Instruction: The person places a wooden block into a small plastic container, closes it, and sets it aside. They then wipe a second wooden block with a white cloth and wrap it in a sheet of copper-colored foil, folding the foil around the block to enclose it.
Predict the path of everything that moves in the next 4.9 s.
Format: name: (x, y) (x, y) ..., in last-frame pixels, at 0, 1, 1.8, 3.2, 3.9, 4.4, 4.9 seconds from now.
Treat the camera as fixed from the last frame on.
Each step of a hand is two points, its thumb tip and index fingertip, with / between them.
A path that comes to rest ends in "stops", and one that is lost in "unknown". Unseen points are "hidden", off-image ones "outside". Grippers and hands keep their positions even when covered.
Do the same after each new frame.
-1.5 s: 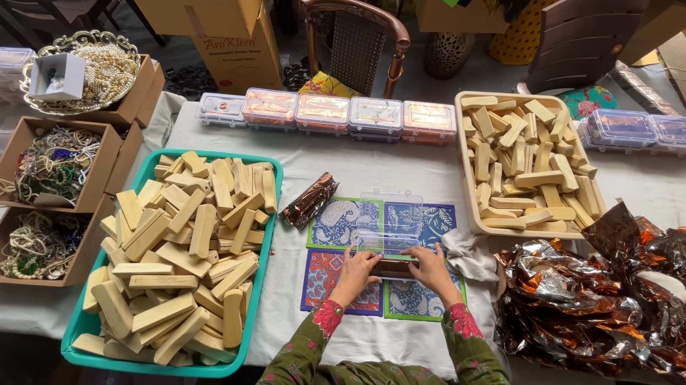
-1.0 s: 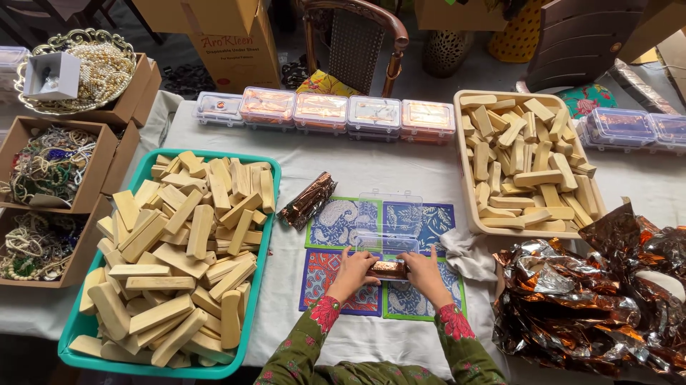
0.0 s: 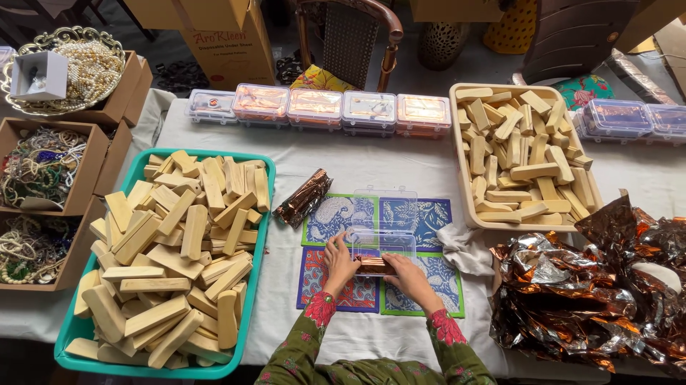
copper foil-wrapped block: (303, 198) (303, 198) (311, 194) (376, 245) (386, 251) (385, 282) (392, 279)
left hand: (358, 261)/(342, 232) (370, 277)/(369, 255) (308, 199)/(299, 189) (377, 251)/(354, 234) (392, 278)/(369, 239) (368, 259)/(369, 253) (372, 285)/(387, 255)
right hand: (385, 278)/(383, 253) (385, 278)/(382, 252) (385, 277)/(382, 251) (385, 257)/(379, 249) (393, 258)/(388, 258) (388, 271)/(380, 267) (389, 268)/(386, 263)

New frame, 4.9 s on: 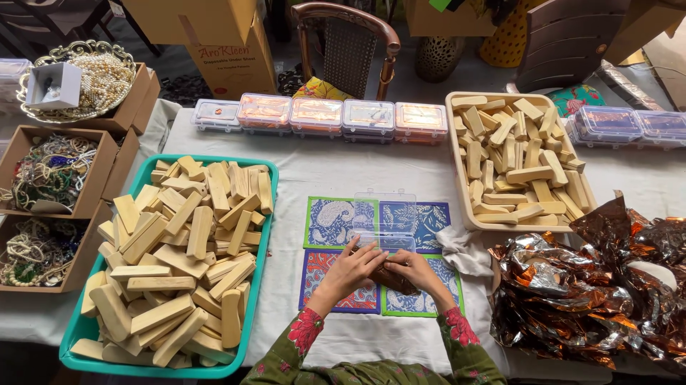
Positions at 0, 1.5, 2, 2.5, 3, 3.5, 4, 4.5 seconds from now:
copper foil-wrapped block: (390, 276) (388, 242) (382, 255) (381, 254) stops
left hand: (371, 283)/(385, 253) (377, 255)/(379, 233) (374, 257)/(373, 246) (369, 251)/(364, 246) (367, 244)/(358, 243) (360, 247)/(355, 245) (358, 253)/(354, 241) (360, 253)/(360, 243)
right hand: (388, 266)/(384, 262) (397, 250)/(397, 231) (390, 252)/(393, 243) (392, 245)/(395, 244) (389, 239)/(396, 241) (404, 247)/(396, 237) (406, 254)/(400, 230) (402, 250)/(403, 245)

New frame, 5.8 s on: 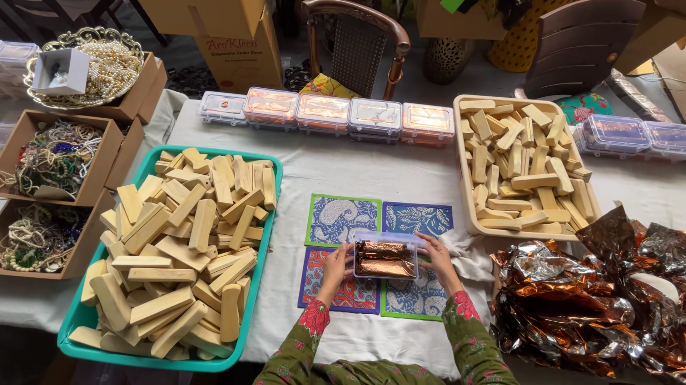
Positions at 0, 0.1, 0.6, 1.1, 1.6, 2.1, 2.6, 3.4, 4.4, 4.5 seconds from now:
white cloth: (469, 257) (469, 257) (469, 257) (469, 257) (469, 257) (460, 256) (375, 252) (379, 247) (391, 247) (390, 253)
left hand: (344, 243)/(352, 244) (343, 242)/(352, 244) (356, 251)/(349, 238) (356, 250)/(351, 234) (351, 253)/(343, 238) (356, 256)/(348, 241) (348, 262)/(344, 242) (356, 262)/(353, 241) stops
right hand: (423, 239)/(416, 232) (430, 237)/(415, 236) (407, 250)/(412, 232) (405, 249)/(406, 237) (417, 252)/(427, 238) (442, 256)/(449, 252) (408, 234)/(420, 213) (376, 254)/(394, 232) (393, 267)/(380, 248) (391, 272)/(383, 252)

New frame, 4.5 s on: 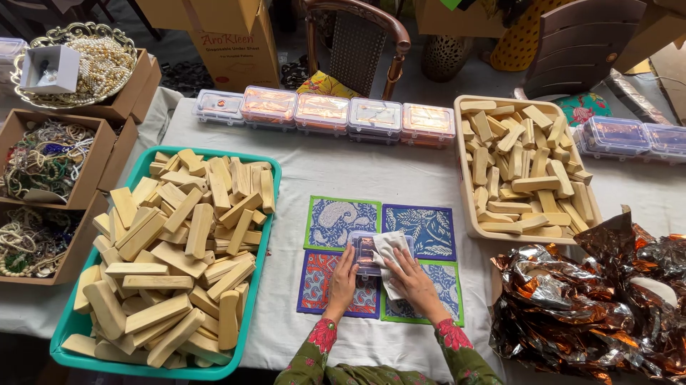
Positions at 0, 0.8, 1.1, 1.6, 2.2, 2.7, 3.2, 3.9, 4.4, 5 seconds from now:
clear plastic hinged container: (375, 255) (380, 256) (381, 258) (376, 258) (376, 255) (377, 256) (384, 260) (384, 265) (395, 271) (385, 266)
white cloth: (392, 259) (394, 259) (395, 263) (387, 243) (400, 242) (381, 256) (410, 256) (409, 254) (373, 262) (405, 251)
left hand: (358, 265)/(353, 245) (358, 265)/(354, 246) (358, 266)/(355, 247) (358, 267)/(354, 249) (357, 267)/(353, 247) (354, 264)/(343, 245) (365, 259)/(357, 240) (365, 275)/(345, 245) (363, 285)/(357, 259) (368, 279)/(362, 249)
right hand: (392, 278)/(385, 258) (402, 280)/(390, 265) (406, 279)/(390, 268) (375, 251)/(385, 227) (397, 245)/(400, 227) (374, 270)/(377, 247) (416, 252)/(420, 236) (396, 271)/(401, 249) (351, 261)/(348, 248) (395, 251)/(403, 233)

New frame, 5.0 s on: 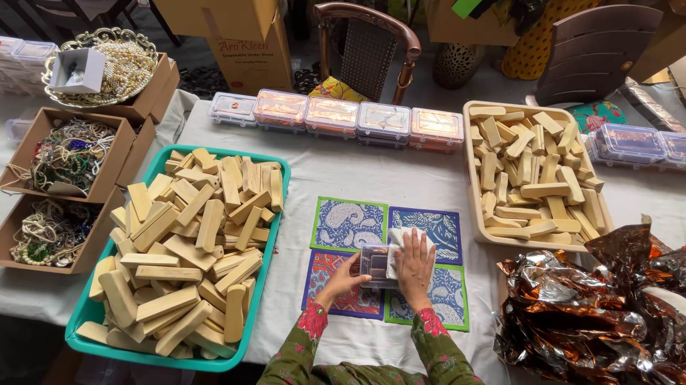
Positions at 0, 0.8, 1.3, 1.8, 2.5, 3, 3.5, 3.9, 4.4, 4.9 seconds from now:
clear plastic hinged container: (388, 266) (392, 265) (394, 264) (394, 264) (396, 265) (391, 267) (370, 254) (325, 196) (219, 116) (206, 102)
white cloth: (407, 250) (375, 279) (407, 275) (482, 260) (477, 273) stops
left hand: (371, 279)/(365, 249) (364, 258)/(365, 251) (371, 266)/(366, 251) (370, 266)/(367, 253) (370, 266)/(367, 248) (366, 264)/(359, 248) (364, 271)/(360, 270) (314, 212)/(315, 214) (214, 128)/(219, 134) (205, 111)/(209, 120)
right hand: (397, 251)/(406, 232) (385, 304)/(364, 284) (424, 293)/(411, 279) (491, 274)/(491, 259) (417, 275)/(434, 260) (417, 276)/(422, 267) (398, 266)/(401, 257) (373, 234)/(368, 231) (347, 241)/(351, 229) (353, 243)/(355, 230)

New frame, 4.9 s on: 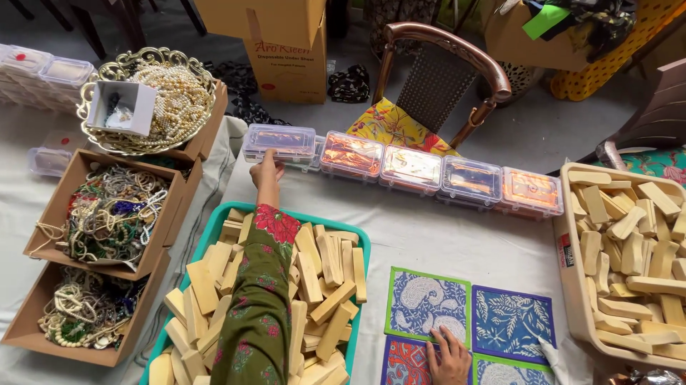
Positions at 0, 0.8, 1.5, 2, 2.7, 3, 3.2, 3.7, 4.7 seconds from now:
clear plastic hinged container: (280, 143) (292, 134) (335, 180) stops
white cloth: (560, 365) (560, 365) (560, 365) (560, 365) (560, 365) (539, 366) (500, 370) (450, 376) (448, 367)
left hand: (274, 151)/(275, 159) (283, 143)/(256, 141) (389, 246)/(395, 231) outside outside outside outside outside outside/(429, 361)
right hand: (429, 343)/(434, 328) (417, 354)/(423, 341) (439, 371)/(445, 356) outside outside outside outside outside outside

